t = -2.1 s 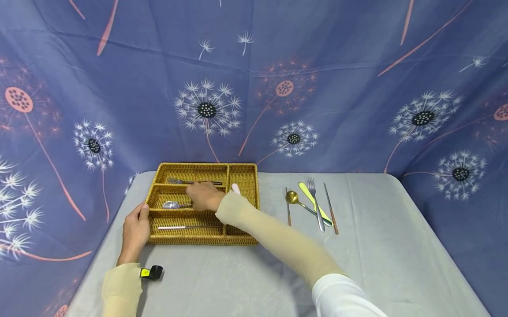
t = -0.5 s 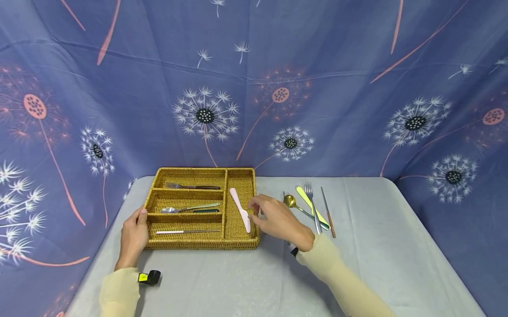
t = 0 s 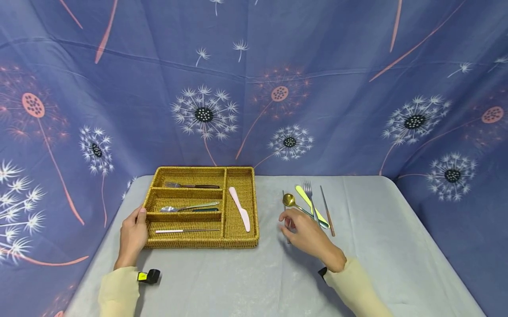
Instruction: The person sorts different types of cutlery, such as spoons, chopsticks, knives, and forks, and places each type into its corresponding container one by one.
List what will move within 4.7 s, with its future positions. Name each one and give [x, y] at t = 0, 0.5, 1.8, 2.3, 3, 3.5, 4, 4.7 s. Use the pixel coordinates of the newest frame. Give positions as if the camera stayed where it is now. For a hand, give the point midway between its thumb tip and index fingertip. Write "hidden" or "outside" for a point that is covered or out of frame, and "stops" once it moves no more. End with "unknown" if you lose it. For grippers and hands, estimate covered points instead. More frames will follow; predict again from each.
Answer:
metal chopstick with brown handle: [327, 210] [327, 210] [327, 210] [329, 212] [333, 215] [337, 220] [339, 220] [332, 216]
right hand: [285, 228] [313, 227] [336, 219] [339, 222] [342, 226] [347, 232] [350, 235] [344, 228]

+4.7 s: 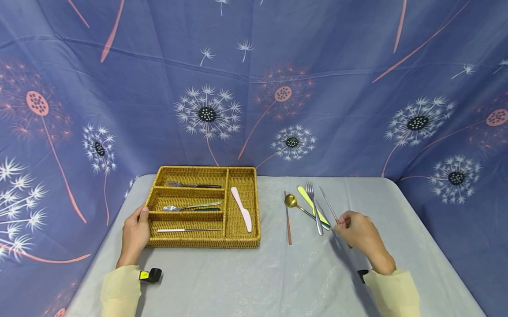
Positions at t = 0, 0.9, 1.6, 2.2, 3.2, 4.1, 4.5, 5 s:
metal chopstick with brown handle: [335, 217] [303, 201] [263, 203] [232, 205] [198, 223] [190, 228] [190, 229] [191, 224]
right hand: [346, 229] [315, 214] [275, 209] [247, 212] [215, 221] [205, 228] stops

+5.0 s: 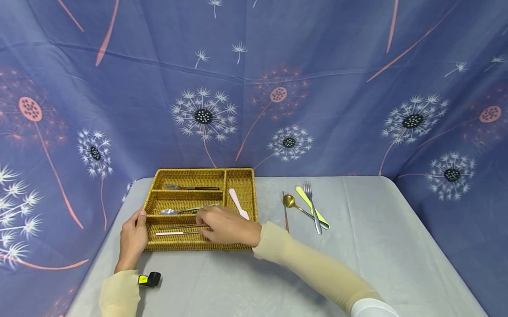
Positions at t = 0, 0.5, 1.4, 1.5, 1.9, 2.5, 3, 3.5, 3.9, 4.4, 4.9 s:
right hand: [203, 231] [236, 239] [301, 242] [308, 239] [325, 223] [323, 206] [319, 211] [322, 210] [324, 211] [327, 210] [331, 213]

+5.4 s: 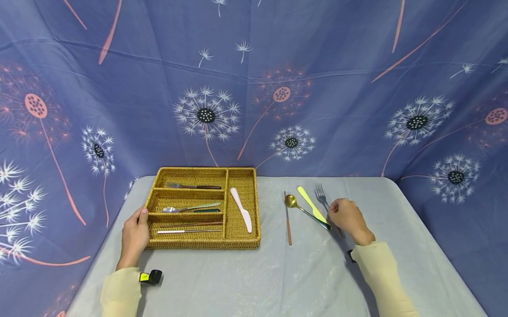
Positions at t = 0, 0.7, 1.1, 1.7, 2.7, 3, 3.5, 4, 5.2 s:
silver fork: [329, 209] [312, 195] [286, 189] [246, 183] [199, 184] stops
right hand: [338, 214] [319, 197] [290, 190] [253, 183] [206, 185] [199, 188] [202, 187] [213, 186] [305, 218]

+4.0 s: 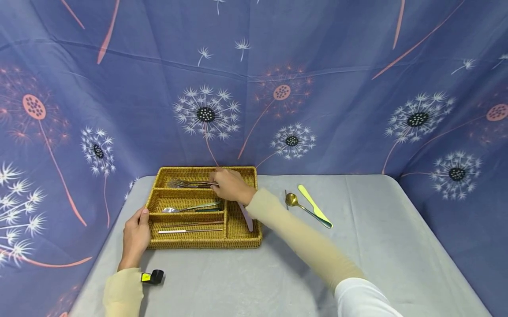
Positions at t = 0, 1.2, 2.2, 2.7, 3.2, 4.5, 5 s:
right hand: [213, 186] [306, 217] [324, 208] [320, 208] [321, 209] stops

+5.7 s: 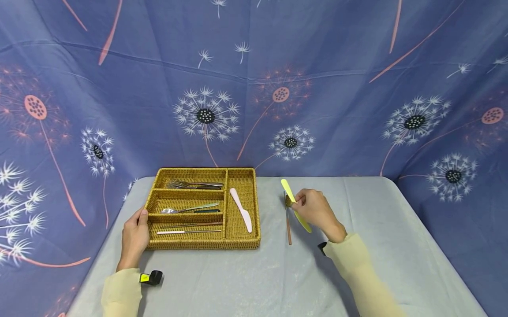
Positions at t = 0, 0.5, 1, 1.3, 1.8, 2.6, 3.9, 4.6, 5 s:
yellow-green plastic knife: [295, 205] [271, 203] [250, 203] [246, 204] [243, 210] [245, 214] stops
gold spoon with dark green handle: [288, 202] [288, 202] [288, 202] [288, 202] [288, 202] [288, 202] [288, 202] [309, 210] [309, 213]
right hand: [300, 205] [273, 203] [256, 205] [248, 206] [248, 205] [279, 216] [320, 214] [317, 221] [317, 222]

